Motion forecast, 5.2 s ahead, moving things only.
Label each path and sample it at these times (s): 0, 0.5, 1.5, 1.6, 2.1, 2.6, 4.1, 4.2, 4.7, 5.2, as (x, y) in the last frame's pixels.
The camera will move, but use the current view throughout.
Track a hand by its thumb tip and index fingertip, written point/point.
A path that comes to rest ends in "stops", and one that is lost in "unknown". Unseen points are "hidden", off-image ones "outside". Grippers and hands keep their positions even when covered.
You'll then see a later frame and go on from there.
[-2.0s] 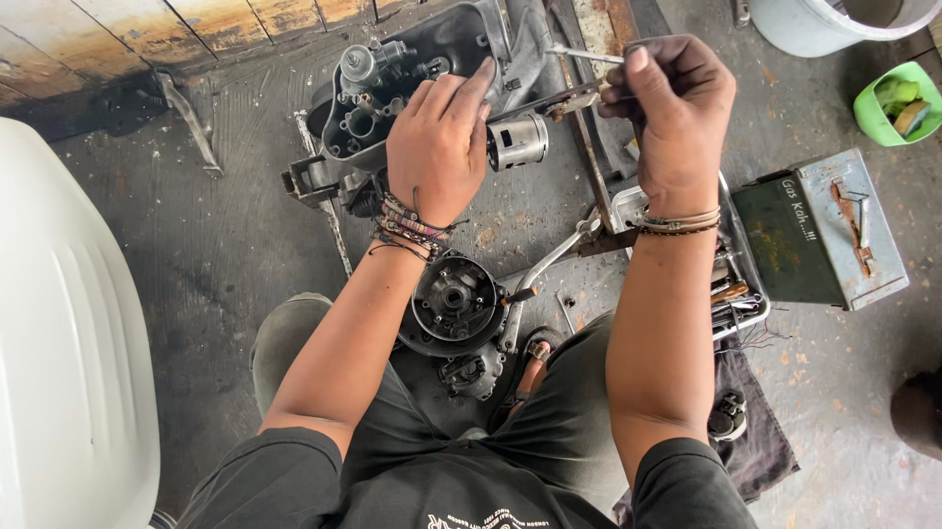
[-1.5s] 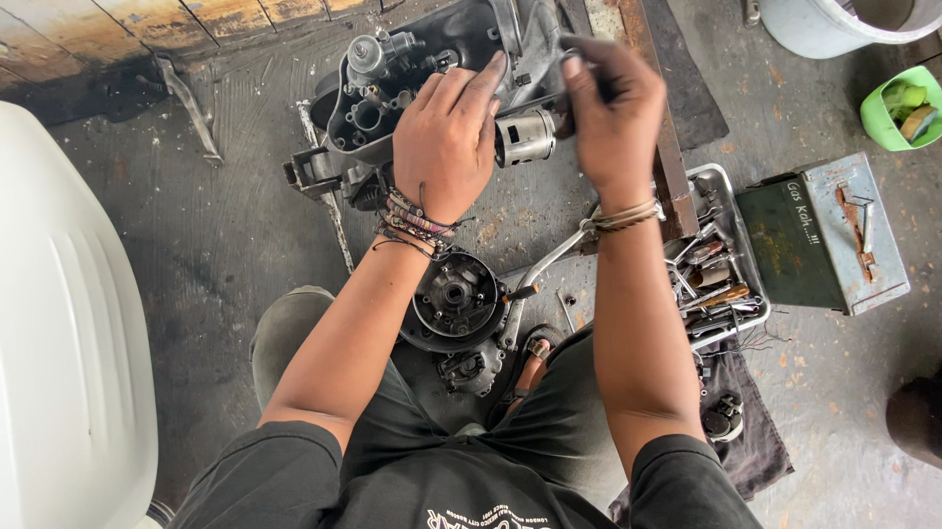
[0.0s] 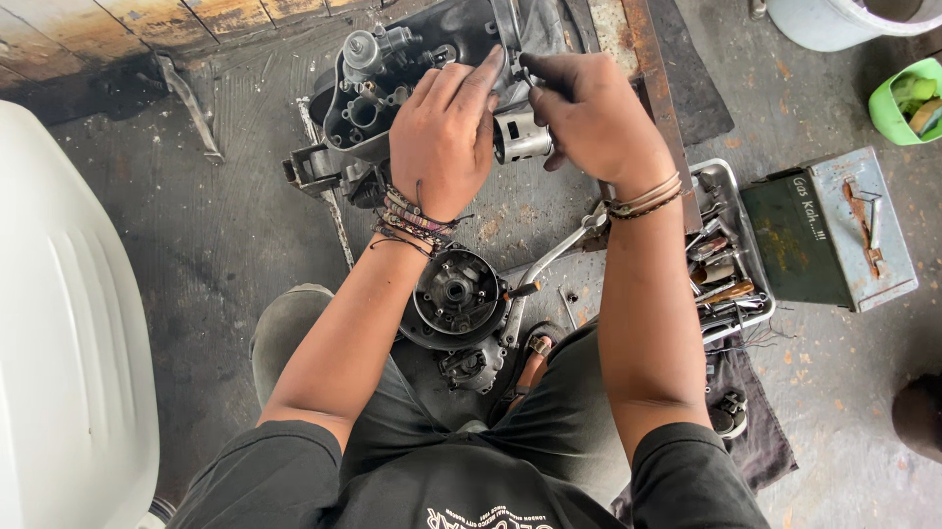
small silver wrench: (536, 84) (536, 83) (559, 126) (556, 123) (539, 79) (533, 83) (559, 123) (558, 124) (546, 90) (548, 98)
right hand: (535, 94)/(515, 79) (536, 96)/(520, 69) (536, 79)/(517, 62) (533, 73)/(514, 69) (536, 80)/(513, 80) (536, 92)/(517, 69) (533, 92)/(534, 63) (531, 94)/(535, 62) (542, 91)/(526, 72) (551, 99)/(519, 72)

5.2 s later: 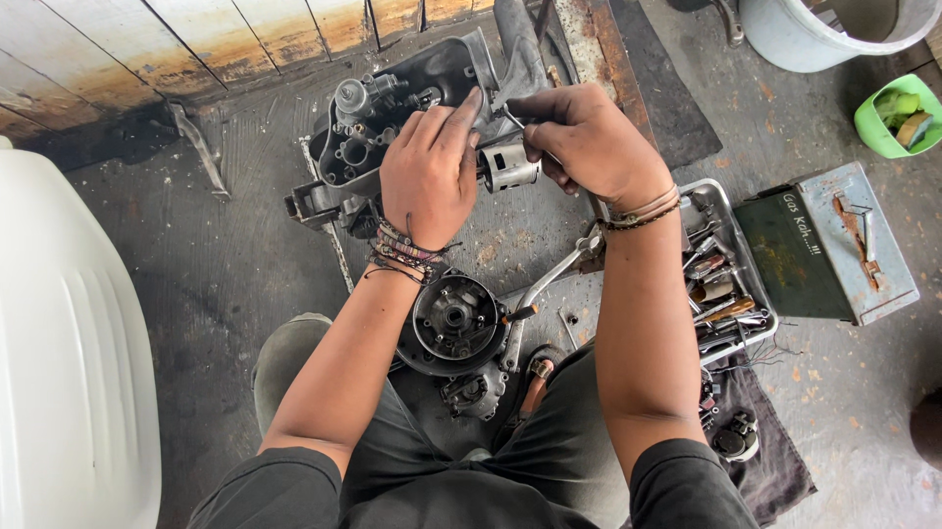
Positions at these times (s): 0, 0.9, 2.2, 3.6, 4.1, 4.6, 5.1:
small silver wrench: (530, 134) (558, 142) (534, 136) (542, 157) (532, 135) (544, 155) (533, 140)
right hand: (531, 135)/(502, 111) (546, 139)/(533, 92) (530, 145)/(515, 112) stops

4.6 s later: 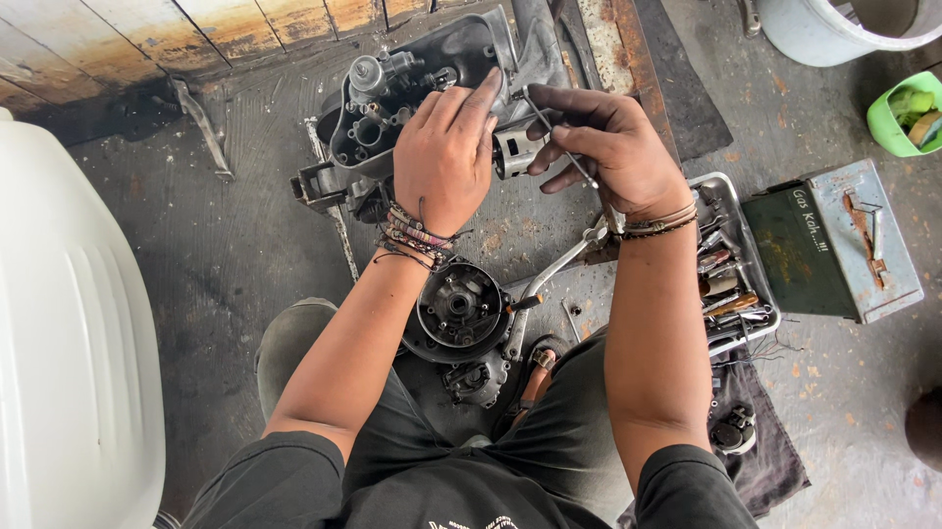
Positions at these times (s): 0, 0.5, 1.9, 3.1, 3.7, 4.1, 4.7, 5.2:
small silver wrench: (561, 140) (550, 124) (559, 131) (550, 117) (568, 143) (559, 145) (576, 129) (555, 141)
right hand: (554, 136)/(530, 96) (551, 135)/(532, 93) (549, 131)/(535, 89) (554, 117)/(542, 83) (551, 128)/(536, 95) (541, 119)/(530, 91) (563, 121)/(551, 78) (545, 128)/(529, 96)

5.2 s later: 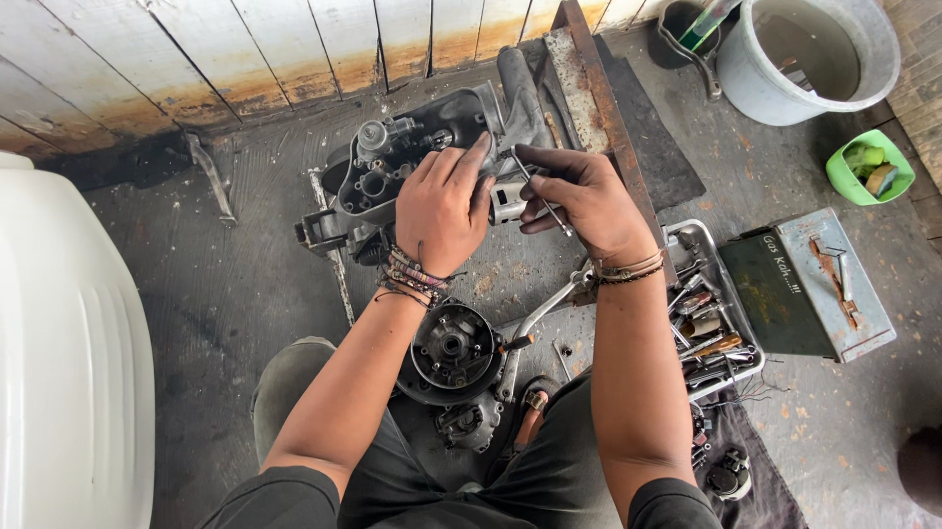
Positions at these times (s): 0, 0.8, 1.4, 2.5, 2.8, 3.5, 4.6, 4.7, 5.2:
small silver wrench: (540, 193) (545, 187) (543, 190) (557, 179) (547, 189) (534, 178) (542, 187) (543, 192) (548, 186)
right hand: (531, 182)/(517, 154) (539, 183)/(525, 147) (530, 174)/(519, 151) (553, 175)/(542, 142) (537, 179)/(525, 148) (524, 183)/(516, 152) (527, 165)/(514, 151) (525, 176)/(516, 152) (539, 176)/(525, 150)

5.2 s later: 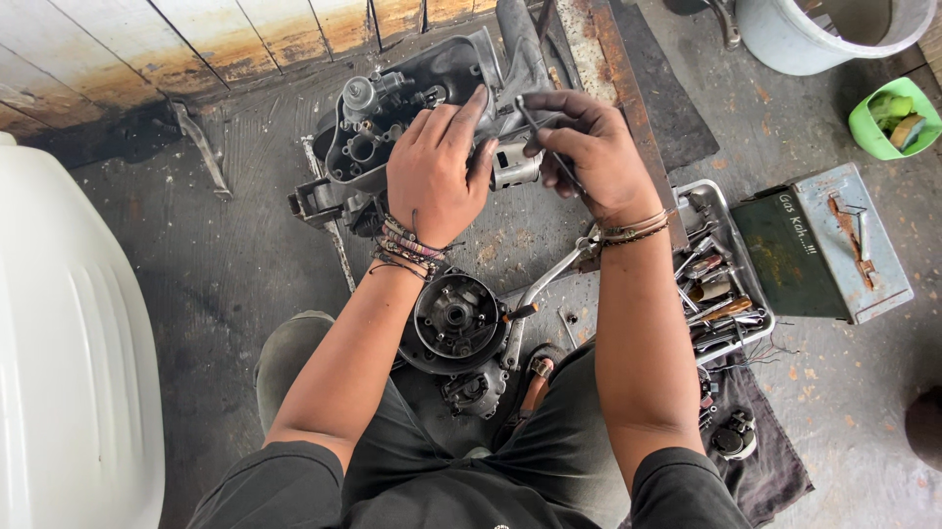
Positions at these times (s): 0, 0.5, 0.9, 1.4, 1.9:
small silver wrench: (549, 145) (550, 152) (545, 152) (531, 137) (544, 149)

